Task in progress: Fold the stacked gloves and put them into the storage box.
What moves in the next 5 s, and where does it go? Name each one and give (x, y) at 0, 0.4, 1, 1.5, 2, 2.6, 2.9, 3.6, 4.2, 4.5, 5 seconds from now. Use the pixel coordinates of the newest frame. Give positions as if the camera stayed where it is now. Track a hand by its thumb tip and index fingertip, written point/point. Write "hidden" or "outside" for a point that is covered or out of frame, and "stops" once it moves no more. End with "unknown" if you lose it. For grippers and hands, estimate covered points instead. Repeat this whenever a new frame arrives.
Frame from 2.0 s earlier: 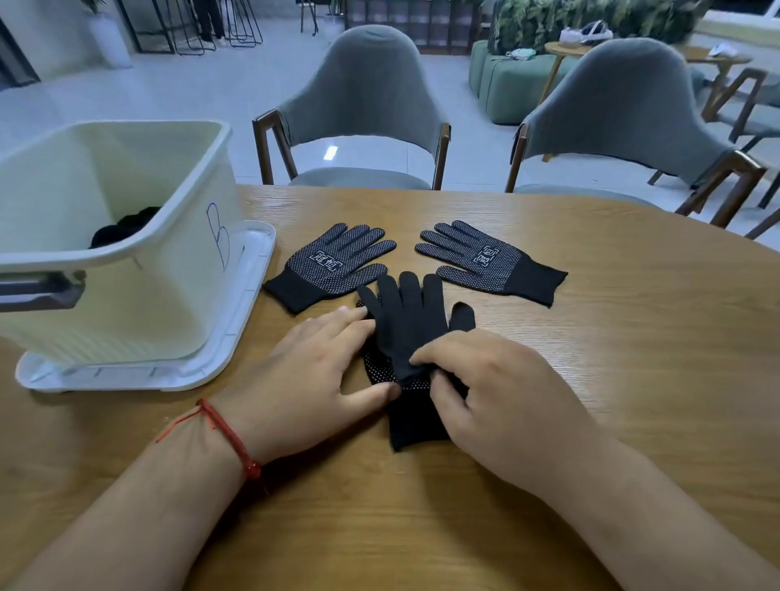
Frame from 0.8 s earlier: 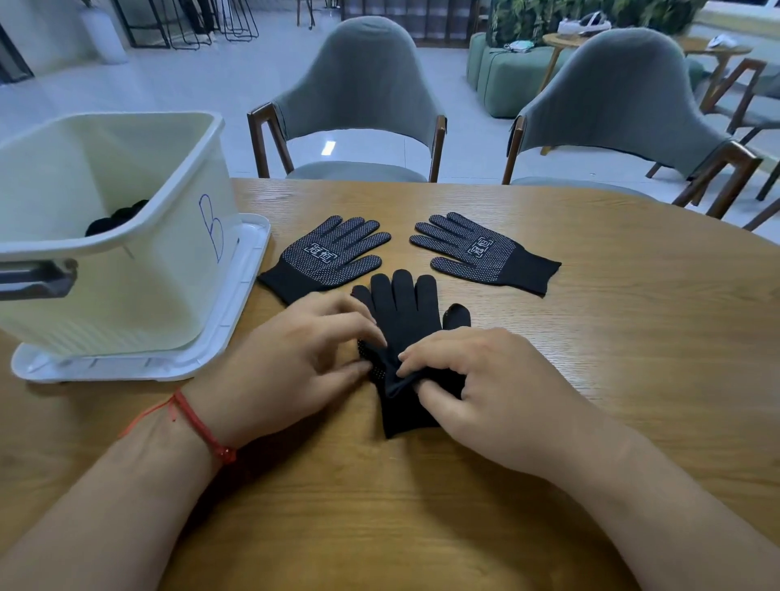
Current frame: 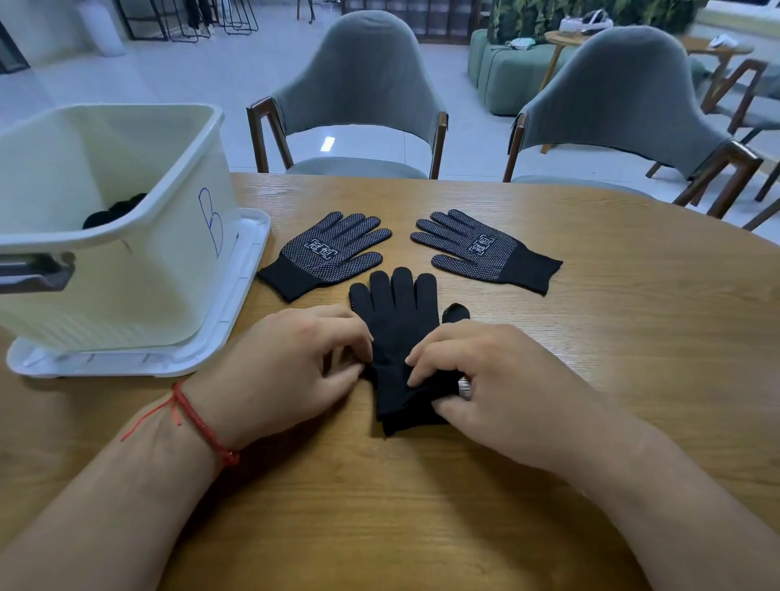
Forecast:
pair of black gloves: (405, 346) (412, 350) (412, 351) (406, 351) (404, 347) (414, 362) (414, 363) (421, 371) (409, 356) (416, 350) (419, 366)
left hand: (362, 367)/(367, 362) (368, 370)/(377, 365) (367, 370)/(373, 366) (352, 345)/(369, 320) (392, 392)/(407, 367) (387, 355)/(415, 330) (385, 364)/(384, 310) (402, 390)/(408, 367) (411, 365)/(410, 336) (397, 326)/(401, 313) (410, 362)/(418, 335)
right hand: (439, 401)/(408, 388) (487, 324)/(459, 309) (479, 328)/(452, 306) (433, 427)/(431, 411) (440, 376)/(445, 378) (432, 377)/(410, 345) (430, 369)/(438, 335) (442, 359)/(415, 351) (429, 362)/(425, 367) (438, 350)/(437, 342) (436, 357)/(435, 340)

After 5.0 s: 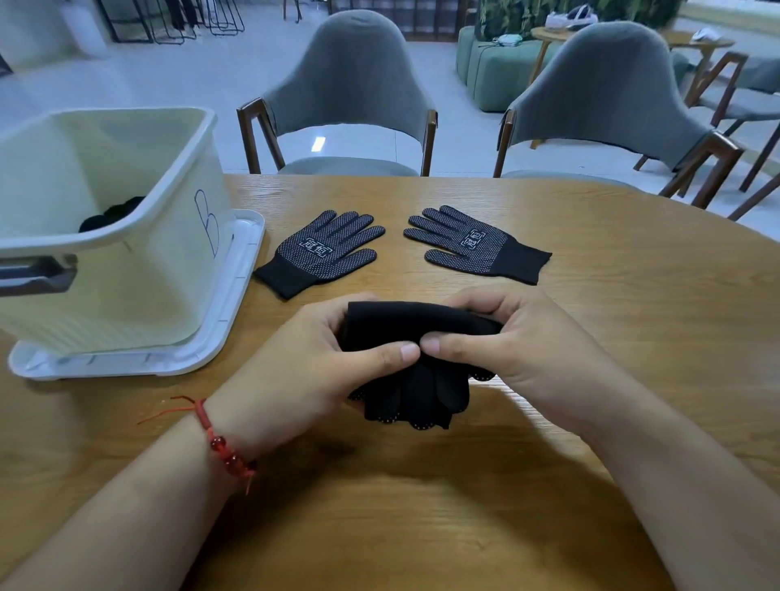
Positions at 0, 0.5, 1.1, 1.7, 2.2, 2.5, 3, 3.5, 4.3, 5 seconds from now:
pair of black gloves: (414, 356) (404, 324) (394, 326) (368, 280) (76, 172) outside (96, 234) hidden hidden (100, 227)
left hand: (406, 352)/(413, 327) (381, 322)/(398, 289) (356, 328)/(384, 323) (350, 280)/(336, 239) (49, 170)/(13, 115) outside outside outside (14, 176)/outside (308, 224)/(311, 181)
right hand: (431, 347)/(430, 331) (459, 321)/(442, 289) (466, 325)/(435, 304) (391, 284)/(425, 258) (88, 202)/(74, 149) outside (33, 240)/(38, 224) (113, 267)/(109, 283) (103, 210)/(122, 196) (359, 213)/(368, 206)

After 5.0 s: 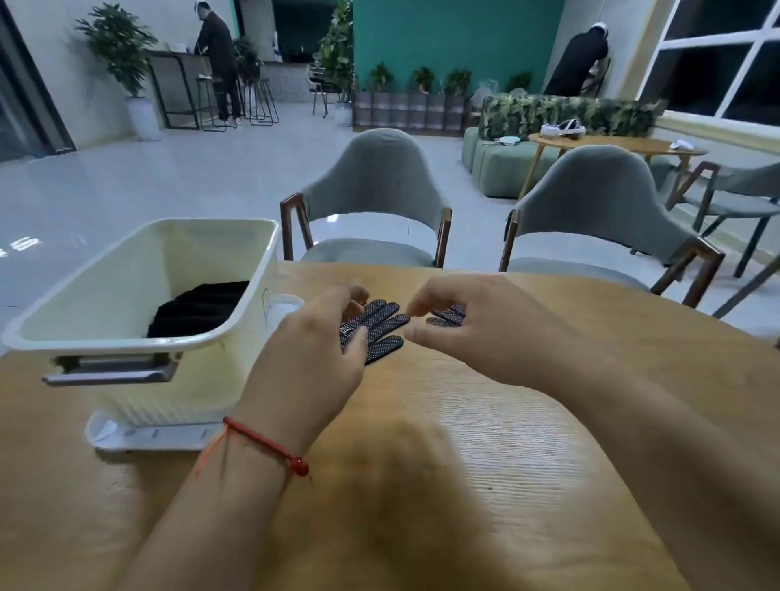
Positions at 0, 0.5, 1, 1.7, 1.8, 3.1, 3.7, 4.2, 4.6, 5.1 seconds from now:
black dotted glove: (368, 331) (352, 334) (380, 383) (424, 413) (425, 413) (427, 437) (427, 445) (427, 475) (427, 434) (423, 427)
black dotted glove: (448, 317) (489, 331) (486, 341) (484, 344) (482, 340) (412, 382) (422, 396) (425, 407) (427, 417) (425, 411)
left hand: (363, 330)/(368, 297) (379, 389)/(369, 360) (390, 394)/(396, 380) (448, 447)/(417, 377) (448, 451)/(421, 382) (435, 450)/(410, 373) (436, 456)/(408, 369) (437, 454)/(402, 366) (408, 458)/(416, 426) (406, 463)/(432, 438)
right hand: (407, 326)/(412, 318) (482, 362)/(484, 334) (518, 358)/(536, 347) (499, 345)/(500, 339) (498, 331)/(497, 323) (441, 434)/(417, 404) (460, 425)/(432, 418) (461, 447)/(437, 444) (445, 485)/(439, 458) (446, 453)/(453, 453)

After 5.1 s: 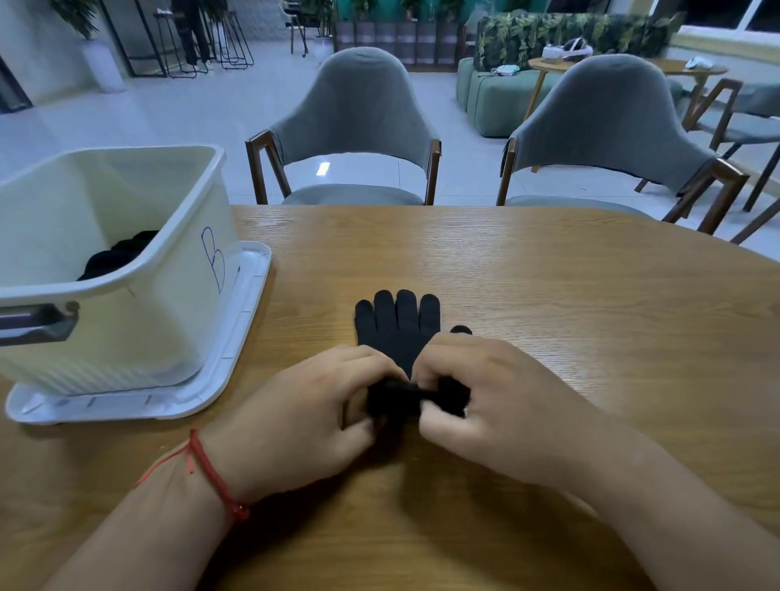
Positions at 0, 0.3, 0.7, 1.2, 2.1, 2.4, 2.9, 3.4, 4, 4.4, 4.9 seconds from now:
black dotted glove: (405, 378) (410, 377) (408, 379) (401, 384) (417, 378) (401, 368) (402, 364) (391, 361) (388, 355) (358, 335) hidden
black dotted glove: (402, 359) (410, 367) (408, 374) (401, 379) (417, 375) (401, 364) (402, 360) (391, 357) (388, 352) (358, 332) hidden
left hand: (379, 419)/(410, 389) (390, 375)/(414, 352) (390, 367)/(382, 318) (385, 370)/(380, 360) (412, 395)/(411, 377) (389, 355)/(393, 343) (388, 355)/(396, 323) (369, 345)/(386, 329) (381, 339)/(348, 338) (361, 312)/(368, 297) (44, 230)/(40, 198)
right hand: (424, 406)/(433, 406) (409, 398)/(403, 357) (422, 389)/(410, 359) (427, 374)/(431, 350) (417, 392)/(404, 379) (418, 361)/(419, 364) (444, 343)/(424, 324) (454, 331)/(439, 322) (411, 345)/(441, 333) (407, 322)/(439, 271) (124, 234)/(74, 193)

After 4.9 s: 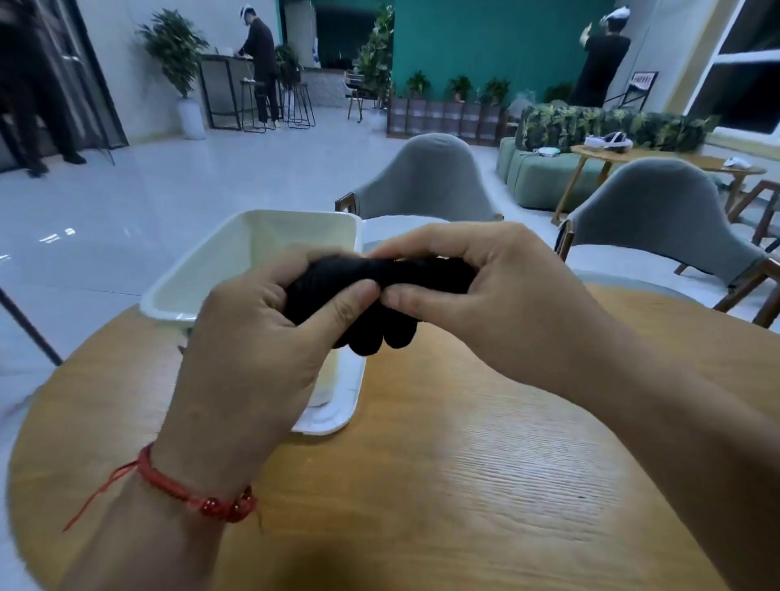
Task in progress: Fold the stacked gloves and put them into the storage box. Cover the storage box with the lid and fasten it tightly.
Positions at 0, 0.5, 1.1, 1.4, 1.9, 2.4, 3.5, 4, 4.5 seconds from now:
black dotted glove: (375, 292) (201, 237) (236, 298) (263, 286) (263, 286) (263, 286) hidden hidden hidden
black dotted glove: (375, 290) (201, 237) (236, 298) (263, 286) (263, 286) (263, 286) hidden hidden hidden
cream storage box marked B: (250, 274) (250, 274) (250, 274) (250, 274) (332, 283) (463, 263) (696, 428) outside outside
white plastic box lid: (329, 402) (329, 402) (329, 402) (329, 402) (329, 402) (329, 402) (285, 363) (568, 175) (735, 204)
left hand: (371, 294)/(378, 275) (167, 276)/(159, 234) (180, 299)/(174, 243) (192, 297)/(161, 244) (236, 282)/(221, 198) (368, 274)/(336, 222) (327, 390)/(336, 384) (383, 235)/(398, 229) outside/(484, 25)
right hand: (398, 298)/(380, 270) (256, 242)/(246, 230) (278, 309)/(283, 310) (314, 232)/(309, 211) (403, 297)/(393, 294) (498, 332)/(495, 313) (613, 400)/(633, 404) outside outside

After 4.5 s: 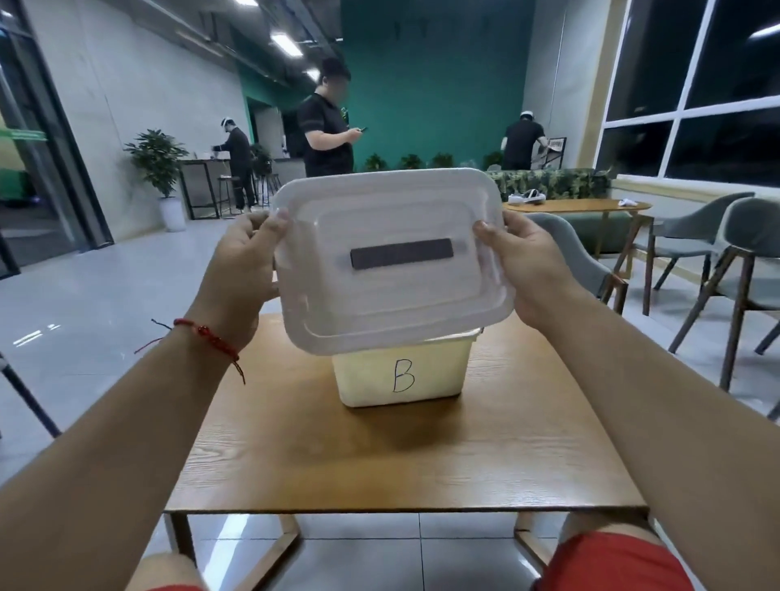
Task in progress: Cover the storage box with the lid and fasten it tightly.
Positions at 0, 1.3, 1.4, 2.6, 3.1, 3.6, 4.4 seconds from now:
cream storage box marked B: (402, 363) (399, 359) (400, 361) (402, 365) (403, 363) (404, 376) (339, 368)
white plastic box lid: (392, 260) (396, 317) (397, 318) (404, 319) (403, 318) (403, 329) (333, 316)
left hand: (284, 215)/(291, 221) (331, 312)/(337, 315) (319, 311)/(334, 323) (419, 307)/(410, 291) (424, 307)/(411, 292) (421, 330)/(424, 305) (346, 302)/(341, 301)
right hand: (477, 227)/(478, 217) (359, 314)/(365, 300) (359, 314)/(367, 299) (483, 312)/(461, 320) (448, 288)/(450, 302) (470, 280)/(473, 285) (368, 317)/(370, 320)

